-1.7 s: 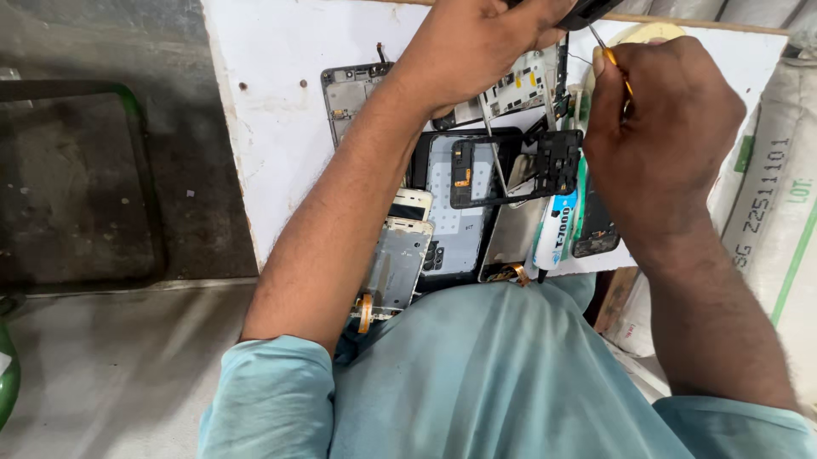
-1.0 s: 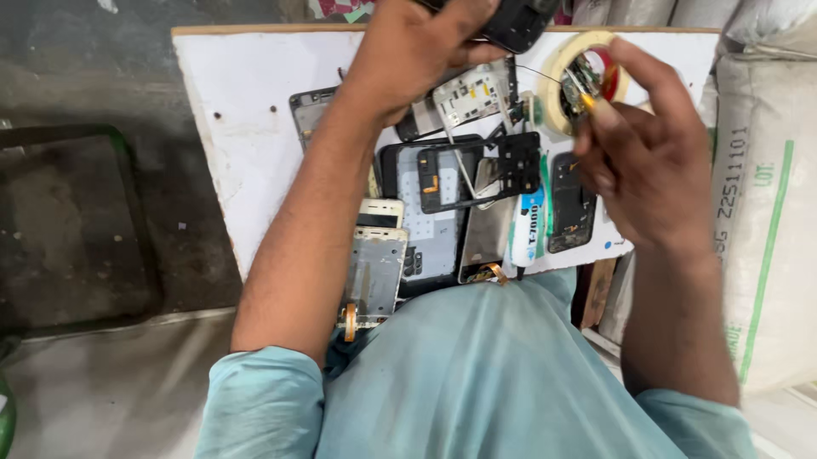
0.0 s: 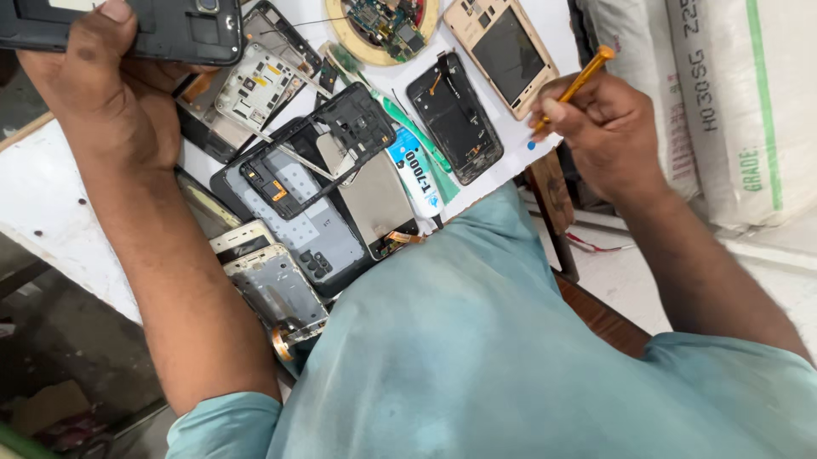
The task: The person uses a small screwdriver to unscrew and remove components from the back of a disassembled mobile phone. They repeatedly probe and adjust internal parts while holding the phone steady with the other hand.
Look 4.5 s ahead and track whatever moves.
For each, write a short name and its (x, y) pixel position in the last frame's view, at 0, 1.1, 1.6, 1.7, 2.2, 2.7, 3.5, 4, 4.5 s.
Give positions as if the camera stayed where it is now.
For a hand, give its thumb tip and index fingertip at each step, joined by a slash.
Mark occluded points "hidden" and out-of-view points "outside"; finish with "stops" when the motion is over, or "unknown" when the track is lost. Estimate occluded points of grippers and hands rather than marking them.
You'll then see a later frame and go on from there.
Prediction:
black phone with white label: (96, 18) (137, 32) (170, 42) (188, 50) (177, 55) (189, 42) (188, 42) (179, 25) (188, 23)
small orange screwdriver: (569, 93) (510, 122) (530, 107) (525, 87) (420, 25) (367, 10) (333, 3) (308, 20) (297, 19)
left hand: (120, 18)/(100, 2) (68, 10)/outside (54, 5)/outside (85, 15)/outside (24, 3)/outside outside outside outside outside
right hand: (552, 106)/(551, 100) (498, 136)/(528, 94) (516, 115)/(572, 55) (515, 96)/(575, 21) (408, 34)/outside (353, 11)/outside (310, 2)/outside (292, 24)/outside (280, 24)/outside

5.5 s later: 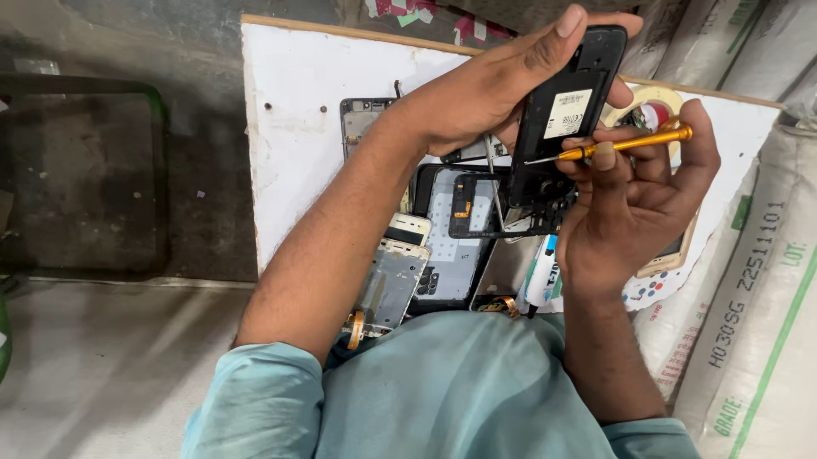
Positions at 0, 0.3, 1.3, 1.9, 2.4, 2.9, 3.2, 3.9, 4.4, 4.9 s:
small orange screwdriver: (610, 147) (614, 149) (626, 160) (626, 161) (629, 161) (622, 155) (621, 156) (621, 162) (623, 160) (627, 152)
left hand: (556, 28)/(621, 23) (564, 19)/(621, 25) (561, 21)/(622, 17) (563, 17)/(621, 17) (562, 21)/(618, 18) (562, 19)/(621, 15) (557, 16)/(621, 12) (556, 24)/(616, 13) (558, 24)/(619, 13) (558, 11)/(614, 13)
right hand: (609, 145)/(681, 115) (612, 147)/(689, 116) (621, 157)/(720, 140) (618, 156)/(722, 142) (621, 156)/(724, 144) (617, 154)/(709, 134) (612, 155)/(707, 136) (610, 156)/(713, 143) (610, 153)/(715, 141) (625, 140)/(722, 118)

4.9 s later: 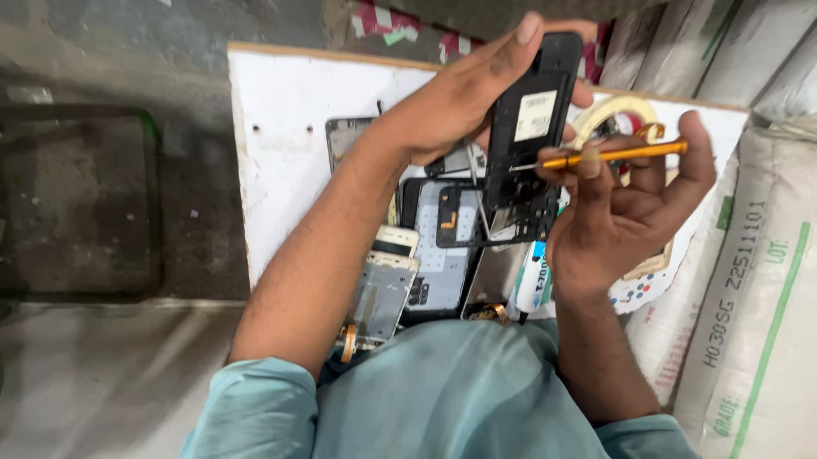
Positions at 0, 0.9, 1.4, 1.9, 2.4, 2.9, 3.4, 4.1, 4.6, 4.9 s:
black phone with white label: (534, 121) (522, 177) (521, 183) (518, 183) (517, 177) (523, 169) (525, 162) (532, 163) (532, 156) (529, 163)
small orange screwdriver: (600, 157) (655, 140) (655, 142) (658, 150) (642, 183) (603, 196) (565, 173) (576, 185) (591, 235) (592, 248)
left hand: (525, 28)/(579, 29) (551, 176)/(564, 144) (559, 175)/(558, 160) (562, 164)/(560, 163) (556, 148)/(560, 152) (561, 131)/(563, 136) (563, 117)/(566, 121) (572, 120)/(575, 125) (569, 89)/(590, 100) (570, 103)/(584, 113)
right hand: (597, 146)/(686, 122) (657, 136)/(736, 105) (653, 137)/(740, 109) (654, 147)/(742, 123) (629, 178)/(703, 192) (593, 192)/(622, 202) (557, 182)/(576, 156) (568, 189)/(584, 165) (594, 254)/(601, 231) (594, 267)/(582, 228)

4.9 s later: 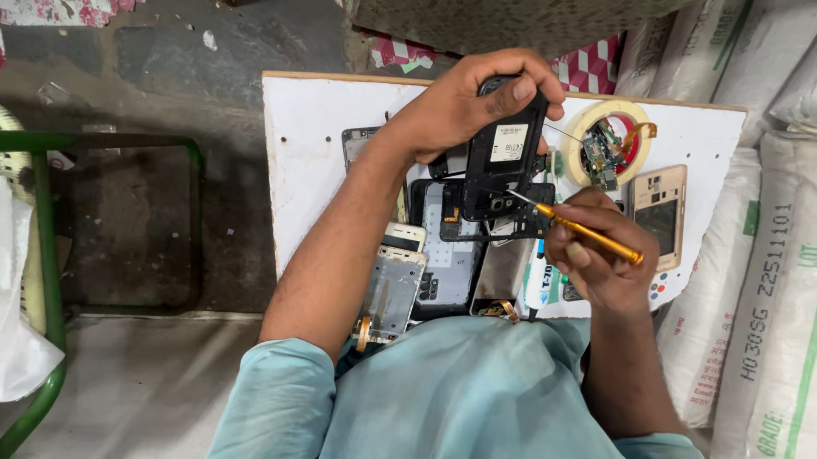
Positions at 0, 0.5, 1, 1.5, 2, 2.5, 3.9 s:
small orange screwdriver: (576, 227) (579, 207) (567, 204) (550, 199) (539, 196) stops
right hand: (579, 244)/(566, 209) (582, 219)/(566, 193) (571, 208)/(614, 182) (551, 200)/(620, 186) (541, 199)/(591, 189) (541, 194)/(593, 184) (534, 201)/(589, 193)

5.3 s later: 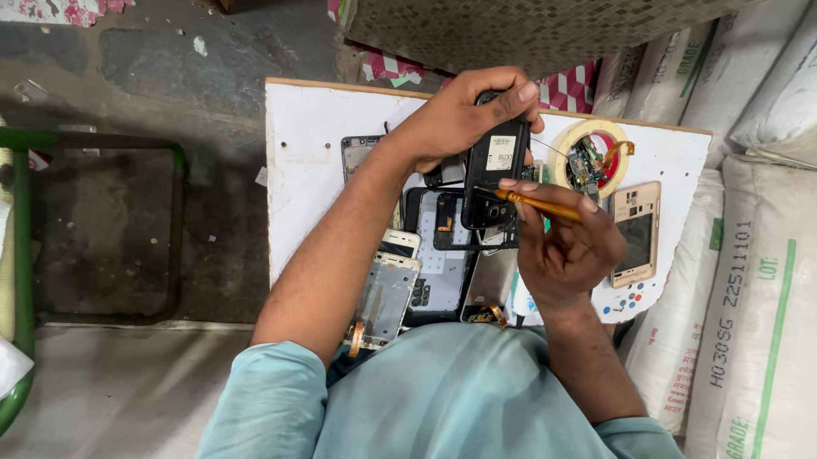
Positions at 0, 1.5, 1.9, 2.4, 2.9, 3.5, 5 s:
small orange screwdriver: (534, 203) (522, 200) (518, 205) (517, 201) (513, 198) (513, 188) (507, 192)
left hand: (530, 87)/(529, 119) (531, 83)/(530, 117) (519, 72)/(530, 121) stops
right hand: (528, 209)/(583, 200) (510, 206)/(539, 189) (499, 208)/(532, 195) (497, 201)/(528, 188) (490, 195)/(520, 173) (492, 191)/(525, 170) (484, 194)/(512, 179)

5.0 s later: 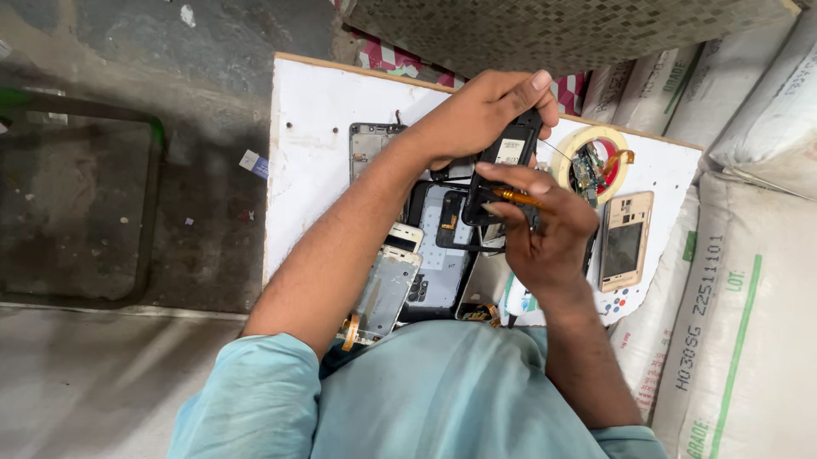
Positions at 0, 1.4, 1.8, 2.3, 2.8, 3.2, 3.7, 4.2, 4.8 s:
small orange screwdriver: (523, 199) (529, 184) (527, 184) (536, 186) (514, 195) (504, 196) (501, 194) (497, 200) (494, 199)
right hand: (497, 199)/(533, 187) (512, 180)/(546, 169) (517, 180)/(543, 172) (530, 184)/(562, 169) (558, 210)/(537, 192) (522, 217)/(528, 211) (533, 218)/(527, 208) (532, 227)/(521, 216) (522, 228)/(512, 213)

